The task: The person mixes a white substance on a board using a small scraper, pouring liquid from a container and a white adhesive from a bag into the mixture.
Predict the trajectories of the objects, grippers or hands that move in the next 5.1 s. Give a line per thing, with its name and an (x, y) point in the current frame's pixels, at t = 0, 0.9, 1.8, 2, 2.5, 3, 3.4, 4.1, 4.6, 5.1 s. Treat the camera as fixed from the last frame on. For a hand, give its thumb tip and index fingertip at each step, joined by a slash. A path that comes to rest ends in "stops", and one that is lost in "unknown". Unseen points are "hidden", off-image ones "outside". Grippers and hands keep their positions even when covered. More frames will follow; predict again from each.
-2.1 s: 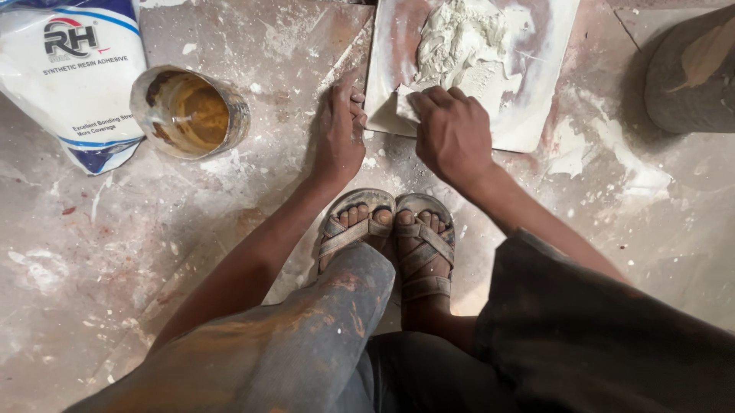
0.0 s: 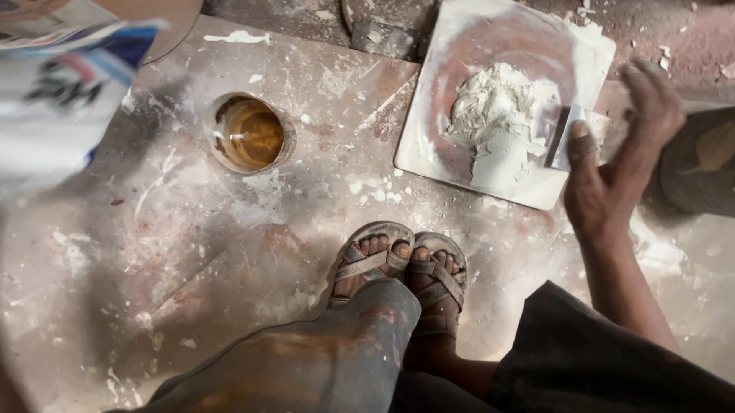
white and blue adhesive bag: hidden (432, 255) (416, 242) (423, 245) (424, 242) (425, 230) stops
right hand: (574, 124)/(621, 78) (473, 299)/(468, 266) (438, 254)/(441, 227) (440, 241)/(440, 224) (446, 216)/(443, 212) (448, 194)/(443, 204) (451, 184)/(441, 195) (449, 184)/(441, 194) (455, 177)/(445, 189) (456, 178)/(460, 186)

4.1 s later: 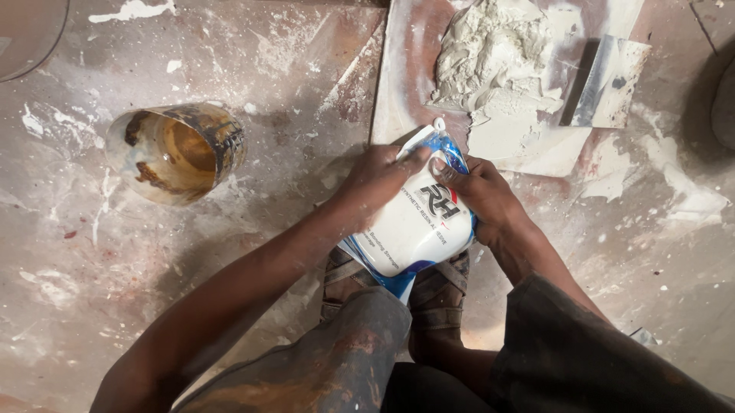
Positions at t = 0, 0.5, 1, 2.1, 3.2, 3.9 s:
left hand: (429, 157)/(428, 160) (431, 153)/(434, 144) (428, 150)/(428, 162) (430, 148)/(427, 155) (428, 153)/(422, 162) (420, 158)/(406, 158)
right hand: (436, 165)/(429, 175) (442, 156)/(432, 169) (445, 154)/(451, 161) (444, 159)/(435, 154) (445, 155)/(436, 156) (437, 158)/(430, 167)

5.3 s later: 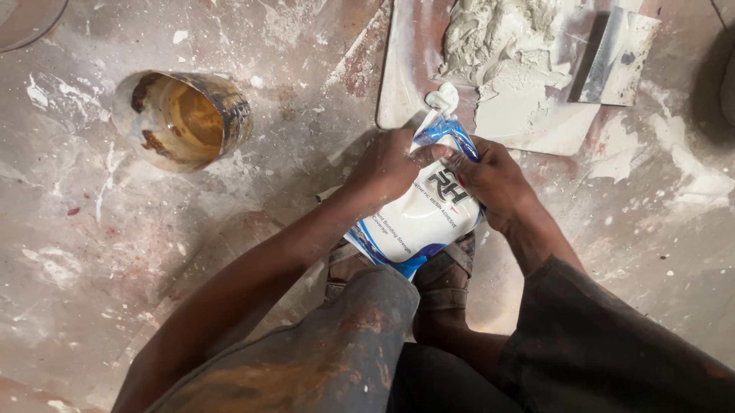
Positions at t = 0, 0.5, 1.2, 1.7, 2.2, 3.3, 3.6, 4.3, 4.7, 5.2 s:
left hand: (448, 150)/(426, 146) (443, 136)/(432, 141) (436, 128)/(420, 150) (435, 132)/(429, 144) (430, 129)/(413, 134) (425, 134)/(404, 134) (428, 138)/(419, 149) (429, 194)/(419, 156) (431, 185)/(418, 159) (439, 169)/(429, 160)
right hand: (444, 150)/(435, 157) (443, 144)/(434, 141) (440, 133)/(433, 143) (440, 132)/(433, 138) (434, 146)/(429, 147) (439, 132)/(437, 149) (439, 140)/(433, 149) (434, 208)/(434, 162) (443, 187)/(436, 179) (451, 170)/(442, 176)

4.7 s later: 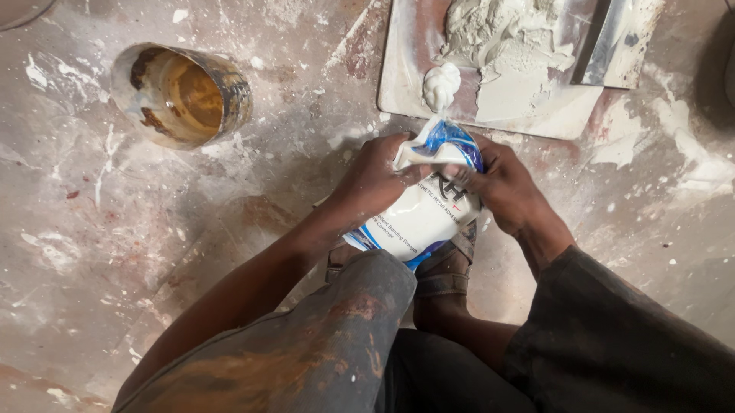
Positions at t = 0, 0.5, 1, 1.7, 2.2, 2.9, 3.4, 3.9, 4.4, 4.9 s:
white and blue adhesive bag: (423, 204) (425, 202) (424, 197) (435, 195) (434, 194) (438, 195) (437, 194) (438, 201) (434, 211) (465, 222)
left hand: (435, 168)/(422, 143) (443, 152)/(433, 144) (442, 141)/(437, 142) (445, 124)/(427, 117) (442, 123)/(432, 119) (442, 116)/(439, 119) (431, 115)/(418, 124) (432, 137)/(434, 146) (433, 160)/(423, 157) (500, 210)/(475, 133)
right hand: (447, 171)/(440, 164) (455, 153)/(446, 160) (455, 137)/(445, 145) (455, 120)/(449, 133) (452, 115)/(449, 129) (458, 123)/(450, 119) (456, 118)/(458, 125) (455, 134)/(456, 135) (452, 219)/(448, 166) (496, 205)/(492, 182)

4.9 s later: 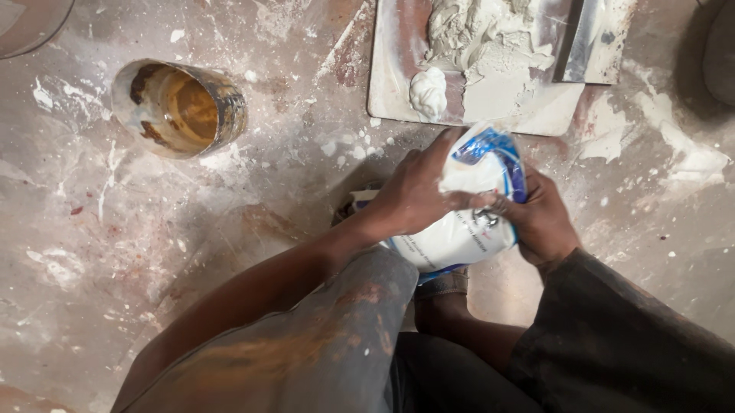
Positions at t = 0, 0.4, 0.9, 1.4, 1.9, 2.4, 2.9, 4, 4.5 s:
white and blue adhesive bag: (459, 218) (524, 205) (542, 195) (545, 186) (547, 181) (550, 185) (555, 185) (559, 186) (551, 189)
left hand: (492, 203)/(464, 130) (541, 175)/(529, 157) (557, 151)/(554, 151) (557, 134)/(549, 141) (557, 122)/(553, 136) (547, 118)/(548, 130) (548, 118)/(544, 140) (539, 134)/(541, 140) (542, 138)/(541, 126)
right hand: (489, 199)/(484, 178) (544, 193)/(549, 193) (564, 159)/(559, 150) (561, 142)/(558, 136) (563, 126)/(557, 130) (550, 115)/(547, 120) (555, 128)/(553, 128) (574, 113)/(562, 126) (558, 119)/(561, 127)

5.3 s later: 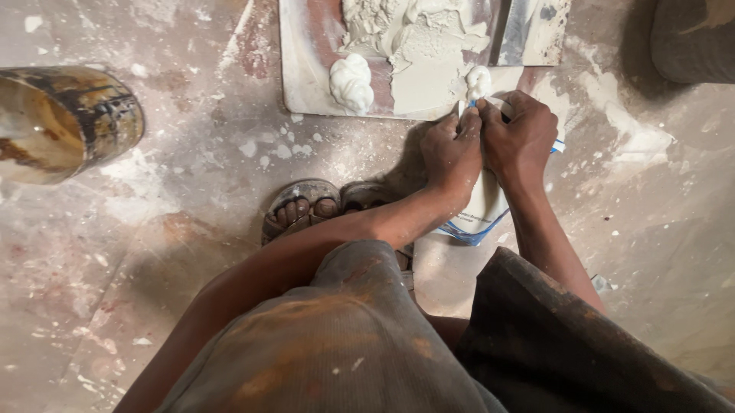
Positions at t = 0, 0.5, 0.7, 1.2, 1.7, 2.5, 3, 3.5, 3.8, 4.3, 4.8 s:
white and blue adhesive bag: (485, 188) (483, 200) (485, 203) (479, 199) (478, 195) (470, 205) (470, 200) (473, 205) (483, 215) (375, 233) (99, 282)
left hand: (475, 111)/(477, 123) (477, 136)/(479, 151) (484, 148)/(483, 152) (486, 142)/(481, 140) (477, 127)/(483, 128) (469, 121)/(471, 123) (471, 138)/(465, 141) (477, 157)/(472, 138) (474, 183)/(486, 160) (399, 237)/(412, 232) outside
right hand: (482, 102)/(494, 111) (486, 131)/(500, 133) (491, 168)/(496, 151) (491, 143)/(494, 139) (484, 123)/(483, 125) (478, 118)/(479, 126) (481, 129)/(481, 133) (509, 160)/(490, 137) (558, 145)/(537, 131) (514, 142)/(516, 88) (471, 152)/(507, 112)

